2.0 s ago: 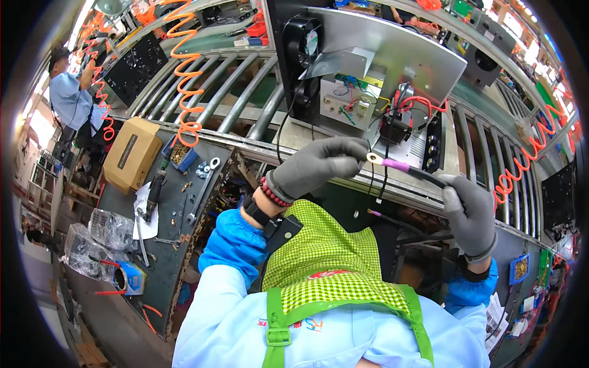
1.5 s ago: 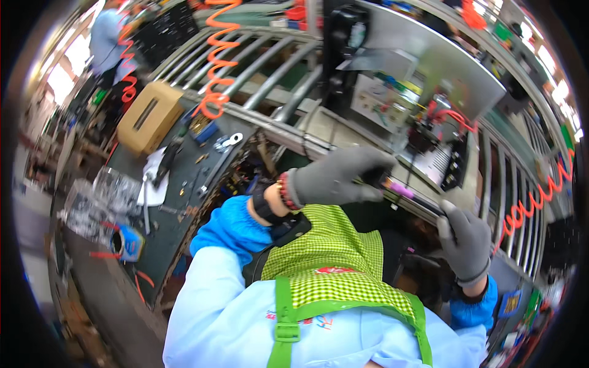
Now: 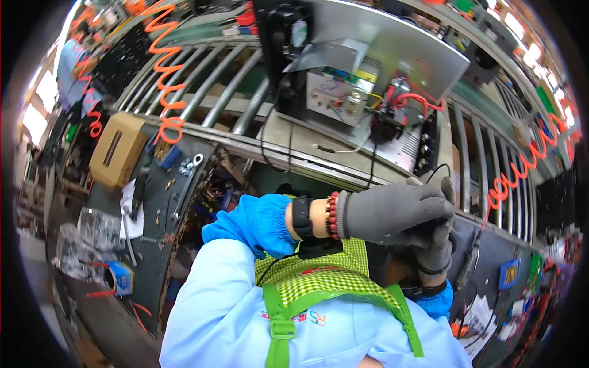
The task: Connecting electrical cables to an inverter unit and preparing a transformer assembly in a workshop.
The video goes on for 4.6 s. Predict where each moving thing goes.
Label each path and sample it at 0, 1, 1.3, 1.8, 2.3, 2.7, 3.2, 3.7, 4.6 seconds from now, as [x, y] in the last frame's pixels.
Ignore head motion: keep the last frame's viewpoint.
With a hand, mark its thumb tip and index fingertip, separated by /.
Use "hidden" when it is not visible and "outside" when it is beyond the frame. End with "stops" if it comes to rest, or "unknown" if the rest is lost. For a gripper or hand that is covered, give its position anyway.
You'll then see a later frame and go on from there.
black cable with ring terminal and pink sleeve: hidden [467, 151] [481, 140] [472, 156] [463, 148] [459, 142] [452, 143] [452, 141] [446, 136]
left hand: [420, 245]/[449, 214] [183, 167]/[182, 162] [209, 134]/[216, 124] [420, 153]/[422, 147] [416, 137]/[416, 136] stops
right hand: [451, 232]/[446, 179] [495, 141]/[480, 134] [495, 125]/[486, 119] [447, 130]/[444, 129] [433, 128]/[430, 130] [432, 119]/[430, 120] [428, 118]/[429, 119] [430, 118]/[432, 114] [428, 119]/[433, 111]

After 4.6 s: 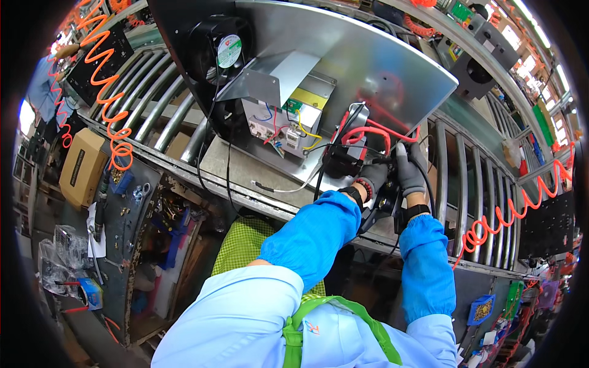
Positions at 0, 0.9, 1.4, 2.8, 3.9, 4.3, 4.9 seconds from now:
black cable with ring terminal and pink sleeve: [420, 169] [420, 171] [421, 174] [421, 172] [410, 179] [403, 178] hidden
right hand: [398, 148]/[406, 138] [397, 147]/[405, 138] [397, 147]/[407, 137] [398, 148]/[406, 139] [391, 147]/[398, 142] [388, 146]/[399, 139] [385, 150]/[388, 146]

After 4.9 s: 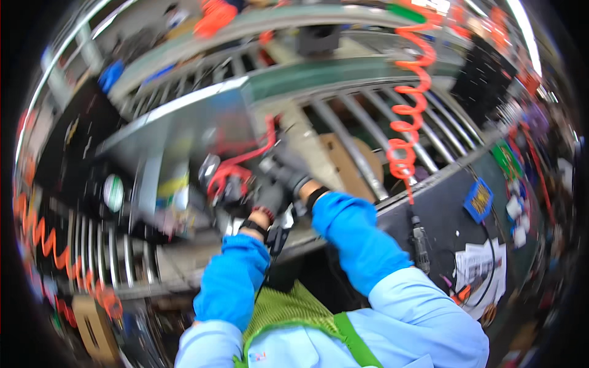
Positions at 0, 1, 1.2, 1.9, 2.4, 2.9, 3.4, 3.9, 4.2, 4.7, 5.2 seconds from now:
silver ratchet wrench: hidden [157, 328] [155, 329] [253, 238] [261, 193] [283, 200] [268, 193] [258, 183] [264, 189] [274, 184] [277, 197]
left hand: [281, 178]/[277, 175] [158, 350]/[157, 350] [159, 352]/[155, 349] [258, 259]/[266, 258] [288, 197]/[287, 204] [309, 238]/[291, 213] [303, 214]/[299, 209] [295, 197]/[296, 209] [298, 212]/[297, 213] [298, 204]/[297, 207] [303, 222]/[291, 194]
right hand: [264, 168]/[268, 161] [285, 142]/[284, 142] [278, 149]/[278, 145] [274, 156]/[281, 153] [275, 150]/[280, 147] [273, 151]/[279, 149] [276, 152]/[278, 143] [275, 158]/[278, 151] [276, 159]/[278, 154] stops

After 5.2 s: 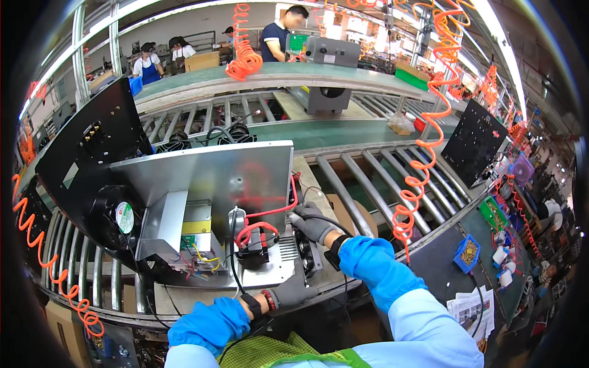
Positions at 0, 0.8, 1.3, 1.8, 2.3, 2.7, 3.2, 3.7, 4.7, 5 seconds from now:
black cable with ring terminal and pink sleeve: [324, 219] [324, 219] [332, 250] [332, 250] [332, 250] [332, 250] [332, 250] [332, 250] hidden hidden
silver ratchet wrench: [296, 253] [295, 248] [290, 307] [138, 364] [121, 356] [115, 347] hidden hidden hidden hidden
left hand: [316, 277]/[304, 250] [310, 271]/[304, 253] [287, 334]/[283, 317] outside outside/[123, 365] [128, 355]/[117, 345] [178, 296]/[176, 279] [311, 273]/[322, 254] unknown
right hand: [293, 217]/[293, 214] [289, 220]/[294, 214] [333, 205]/[328, 208] [336, 154]/[336, 159] [350, 167]/[346, 166] [328, 179]/[331, 179] [293, 169]/[292, 165] [363, 251]/[360, 247] unknown

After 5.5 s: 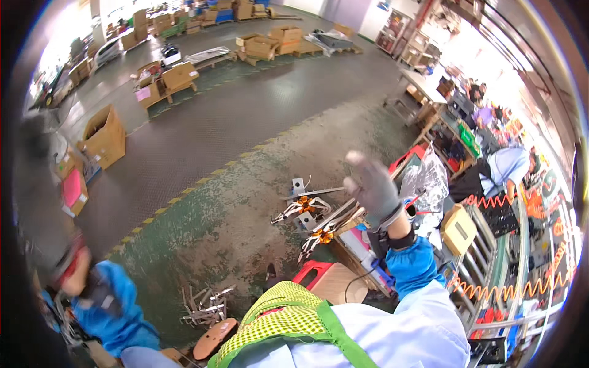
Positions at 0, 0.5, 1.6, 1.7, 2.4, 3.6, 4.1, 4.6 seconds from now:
metal panel with copper toroidal coil and white leads: [305, 201] [305, 201] [312, 178] [312, 177] [306, 174] [308, 169] stops
left hand: [92, 164]/[90, 137] [288, 179]/[286, 176] [299, 169]/[300, 169] [299, 168]/[300, 168] [293, 159]/[295, 158] [296, 154]/[298, 151] [295, 149]/[297, 147] [295, 143]/[295, 140]
right hand: [348, 184]/[351, 162] [287, 277]/[290, 281] [295, 195]/[302, 192] [299, 196]/[306, 194] [284, 185]/[288, 183] [315, 193]/[314, 191] [301, 193]/[303, 192] [292, 182]/[292, 182]

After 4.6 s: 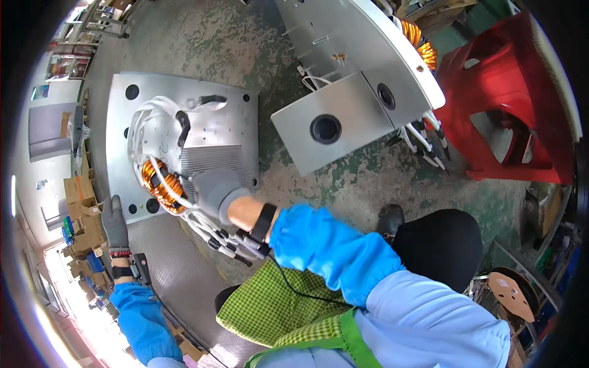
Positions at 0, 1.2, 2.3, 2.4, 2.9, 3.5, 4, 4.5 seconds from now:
metal panel with copper toroidal coil and white leads: [177, 147] [174, 146] [163, 143] [160, 146] [162, 148] [153, 151] [174, 140] [182, 150]
left hand: [114, 198]/[113, 195] [117, 198]/[116, 197] [123, 197]/[125, 197] [125, 198]/[128, 197] [129, 197]/[129, 196] [122, 195]/[122, 194] [123, 196]/[122, 194] [118, 200]/[120, 199]
right hand: [199, 192]/[203, 189] [188, 180]/[191, 175] [210, 171]/[206, 163] [204, 171]/[198, 165] [203, 161]/[196, 156] [263, 93]/[255, 101] [211, 178]/[216, 178] [199, 189]/[202, 180]

